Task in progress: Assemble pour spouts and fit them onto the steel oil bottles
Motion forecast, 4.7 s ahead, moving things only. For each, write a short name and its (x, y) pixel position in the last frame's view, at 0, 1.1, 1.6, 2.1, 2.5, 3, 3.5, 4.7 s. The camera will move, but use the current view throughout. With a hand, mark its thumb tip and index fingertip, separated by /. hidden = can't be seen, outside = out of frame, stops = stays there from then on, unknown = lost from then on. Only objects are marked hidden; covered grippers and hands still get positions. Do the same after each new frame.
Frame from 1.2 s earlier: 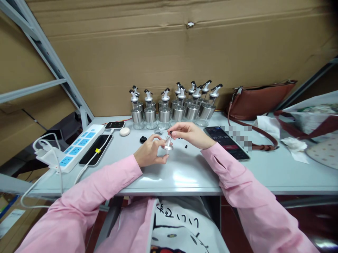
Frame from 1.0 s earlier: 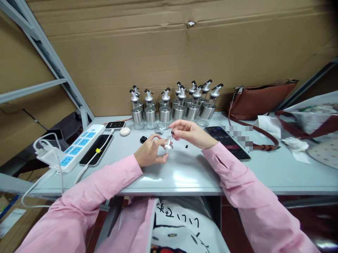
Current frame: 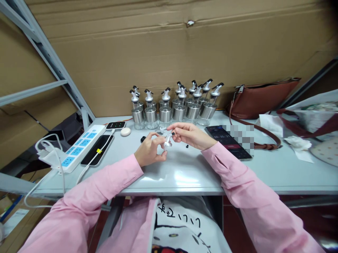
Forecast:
silver pour spout: (168, 141) (172, 134) (175, 131) (162, 151) (160, 153) (165, 147) (174, 137) (171, 130)
black ribbed stopper: hidden hidden hidden (158, 147) (157, 146) (158, 144) (165, 135) (166, 138)
left hand: (165, 150)/(168, 146) (167, 147)/(166, 134) (164, 145)/(160, 146) (155, 143)/(163, 142) (155, 146)/(162, 141) (155, 140)/(157, 135) (160, 140)/(161, 138) (163, 141)/(163, 139)
right hand: (174, 131)/(169, 131) (173, 133)/(169, 131) (175, 130)/(172, 127) (163, 149)/(158, 146) (163, 153)/(158, 148) (166, 147)/(161, 143) (174, 137)/(170, 134) (173, 129)/(171, 126)

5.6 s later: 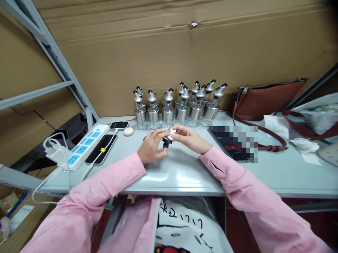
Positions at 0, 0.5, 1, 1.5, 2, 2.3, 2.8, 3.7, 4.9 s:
silver pour spout: (171, 135) (170, 136) (170, 136) (170, 132) (168, 132) (168, 132) (166, 135) (168, 137) (168, 128)
black ribbed stopper: (167, 142) (166, 143) (167, 143) (167, 137) (166, 135) (166, 135) (165, 138) (166, 141) (168, 134)
left hand: (164, 147)/(171, 136) (163, 147)/(170, 137) (163, 146)/(170, 138) (163, 141)/(167, 132) (164, 139)/(168, 131) (165, 140)/(165, 133) (164, 142)/(162, 144) (164, 145)/(162, 146) (163, 138)/(164, 134)
right hand: (171, 136)/(170, 133) (170, 137)/(169, 133) (170, 138)/(169, 134) (171, 133)/(174, 129) (168, 140)/(168, 131) (169, 141)/(168, 132) (169, 143)/(165, 135) (170, 146)/(168, 140) (170, 139)/(174, 132)

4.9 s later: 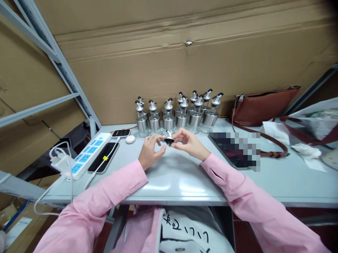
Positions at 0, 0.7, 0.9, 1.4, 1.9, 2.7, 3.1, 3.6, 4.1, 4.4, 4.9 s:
silver pour spout: (169, 136) (168, 140) (169, 141) (166, 143) (165, 144) (168, 147) (168, 147) (167, 145) (167, 148) stops
black ribbed stopper: (169, 142) (169, 148) (169, 148) (167, 150) (162, 147) (164, 151) (164, 151) (163, 150) (163, 153) stops
black spout lever: hidden hidden (186, 142) (187, 141) (177, 139) (171, 140) (171, 140) (170, 139) (172, 143) stops
left hand: (165, 146)/(165, 141) (172, 152)/(174, 143) (171, 151)/(173, 143) (169, 151)/(172, 147) (163, 150)/(168, 140) (165, 153)/(168, 132) (165, 153)/(172, 136) (164, 151)/(170, 137) (164, 154)/(169, 138) (164, 157)/(169, 141) (162, 157)/(171, 141)
right hand: (171, 146)/(175, 140) (174, 144)/(174, 144) (181, 136)/(181, 137) (184, 138)/(185, 137) (175, 136)/(180, 135) (172, 141)/(173, 139) (171, 142)/(173, 140) (171, 146)/(170, 138) (173, 145)/(169, 137) (175, 150)/(167, 148) (174, 151)/(168, 147)

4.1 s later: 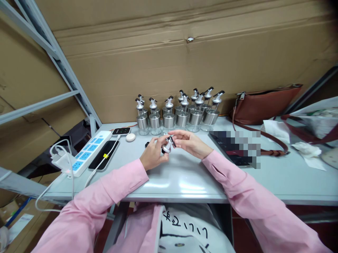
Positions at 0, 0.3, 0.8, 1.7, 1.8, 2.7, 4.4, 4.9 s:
silver pour spout: (167, 146) (167, 148) (168, 148) (167, 148) (167, 148) (169, 147) (186, 132) (188, 127)
black ribbed stopper: (163, 150) (163, 152) (162, 151) (162, 151) (162, 151) (163, 151) (185, 136) (186, 131)
black spout lever: (172, 141) (172, 143) (172, 142) (174, 144) (174, 144) (172, 142) (189, 124) (193, 124)
right hand: (174, 142)/(169, 135) (176, 148)/(168, 146) (175, 149)/(168, 145) (176, 150)/(170, 147) (176, 150)/(170, 147) (170, 154)/(167, 146) (189, 121)/(188, 128) (194, 117)/(191, 125)

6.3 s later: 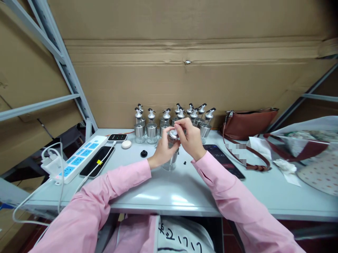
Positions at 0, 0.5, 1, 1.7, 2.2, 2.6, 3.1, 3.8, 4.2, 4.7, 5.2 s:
silver pour spout: (173, 134) (173, 137) (173, 136) (174, 138) (159, 124) (148, 111) (153, 111) stops
black spout lever: hidden hidden (176, 129) (176, 131) (159, 118) (147, 105) (152, 106) stops
steel and glass oil bottle: (171, 155) (170, 156) (170, 156) (172, 157) (155, 146) (150, 130) (153, 124) hidden hidden hidden hidden
black ribbed stopper: (144, 153) (144, 153) (144, 153) (144, 153) (144, 153) (144, 153) (144, 153) (145, 152) (157, 156) (161, 159) (159, 156)
silver pour spout: (159, 146) (159, 146) (159, 146) (159, 146) (159, 146) (159, 146) (159, 146) (159, 146) (159, 146) (166, 150) (166, 154)
left hand: (179, 142)/(174, 129) (178, 144)/(175, 131) (178, 142)/(175, 133) (173, 149)/(171, 144) (162, 133)/(159, 128) (152, 118)/(150, 112) (154, 122)/(155, 115) (151, 154)/(149, 148) (163, 157)/(163, 154) (166, 161)/(167, 156) (164, 155)/(164, 156)
right hand: (175, 126)/(173, 127) (171, 128)/(171, 131) (178, 133)/(169, 126) (179, 131)/(173, 127) (186, 127)/(178, 124) (190, 126)/(187, 123) (186, 128)/(183, 128) (181, 133)/(179, 133) (176, 137)/(176, 137) (175, 137)/(175, 138) (166, 156)/(166, 152)

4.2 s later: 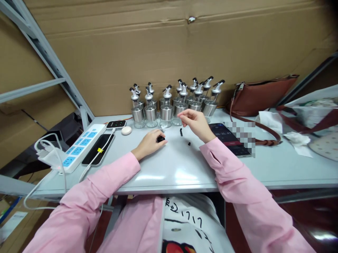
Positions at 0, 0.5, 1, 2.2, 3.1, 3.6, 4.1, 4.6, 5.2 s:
silver pour spout: (163, 130) (169, 132) (169, 135) (173, 135) (175, 134) (175, 134) (175, 131) (176, 132) (180, 121)
small black spout cap: (189, 143) (189, 143) (189, 143) (190, 144) (178, 126) (178, 127) (178, 125) (178, 126) hidden
left hand: (165, 139)/(165, 137) (170, 143)/(170, 138) (167, 138)/(167, 138) (171, 143)/(172, 136) (172, 143)/(174, 136) (173, 143)/(175, 136) (171, 140)/(174, 132) (173, 141)/(173, 133) (163, 139)/(165, 138)
right hand: (180, 117)/(179, 117) (179, 117)/(178, 118) (169, 138)/(169, 134) (191, 147)/(188, 142) (178, 129)/(178, 126) (177, 128)/(177, 126) (178, 118)/(171, 126) (178, 121)/(173, 129) (180, 115)/(178, 121)

